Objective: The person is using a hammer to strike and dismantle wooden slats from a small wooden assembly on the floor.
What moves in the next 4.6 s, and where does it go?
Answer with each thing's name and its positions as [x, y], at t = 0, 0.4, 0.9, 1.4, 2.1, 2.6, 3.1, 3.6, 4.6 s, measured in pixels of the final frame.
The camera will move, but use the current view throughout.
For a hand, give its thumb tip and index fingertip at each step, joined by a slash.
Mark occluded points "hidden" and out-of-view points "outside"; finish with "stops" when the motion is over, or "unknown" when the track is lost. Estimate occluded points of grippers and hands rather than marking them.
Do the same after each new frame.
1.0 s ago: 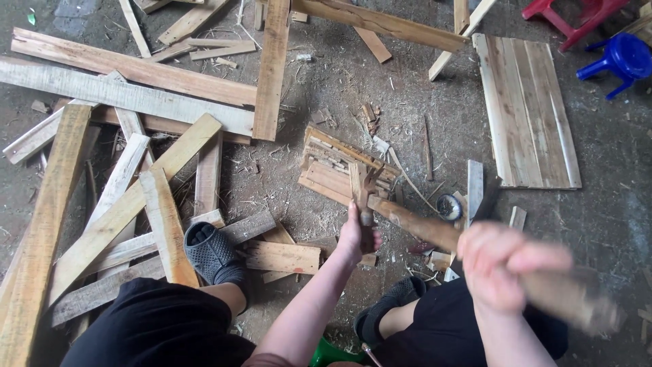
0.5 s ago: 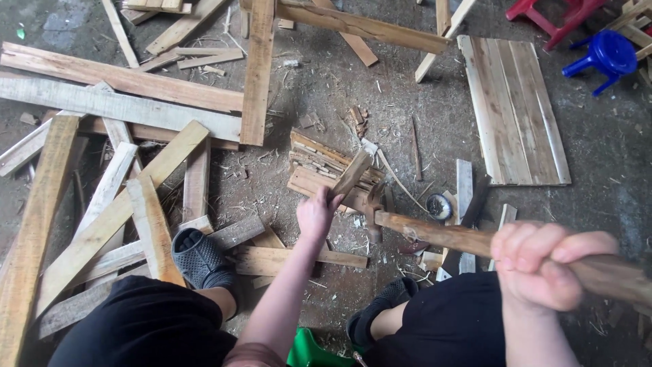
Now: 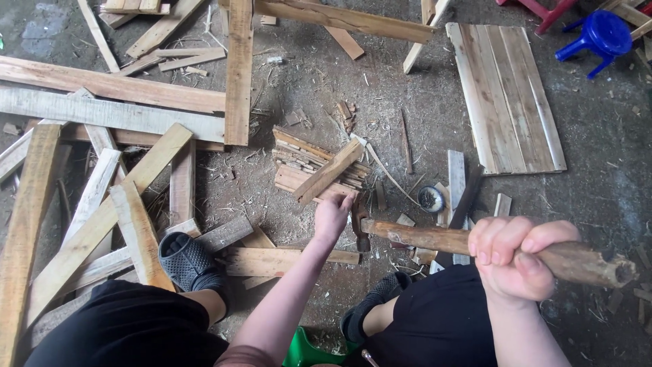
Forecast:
claw hammer with wooden handle: [464, 243] [484, 267] [486, 284] [484, 268] [373, 238] [363, 248] stops
short brown wooden slat: [329, 171] [329, 171] [329, 171] [329, 171] [324, 175] [329, 202] [316, 189] stops
left hand: [348, 194]/[348, 198] [368, 214]/[371, 217] [390, 211]/[389, 211] [409, 204]/[404, 191] [320, 194]/[315, 172] [317, 205]/[327, 194] [277, 180]/[274, 175] [276, 176]/[272, 170] [275, 177]/[277, 176]
right hand: [523, 257]/[532, 247] [547, 288]/[554, 280] [514, 302]/[527, 301] [500, 276]/[514, 277] [356, 276]/[354, 278] [373, 197]/[365, 197] [350, 195]/[357, 188] [355, 202]/[358, 204] [355, 198]/[356, 196]

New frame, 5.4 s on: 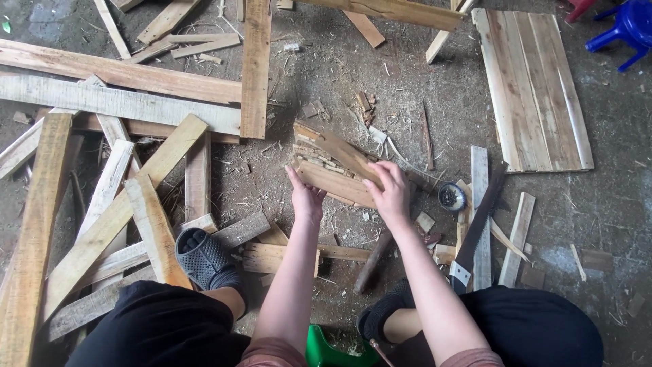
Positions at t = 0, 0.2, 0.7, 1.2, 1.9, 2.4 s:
short brown wooden slat: [348, 156] [362, 138] [334, 144] [343, 155] [349, 148] [347, 151]
left hand: [285, 169]/[307, 166] [290, 164]/[298, 170] [299, 132]/[295, 130] [306, 139]/[300, 143] [312, 133]/[307, 137] [307, 135]/[302, 142]
right hand: [364, 178]/[368, 164] [374, 160]/[379, 148] [348, 163]/[351, 148] [372, 178]/[382, 165] [377, 172]/[390, 159] [375, 174]/[386, 158]

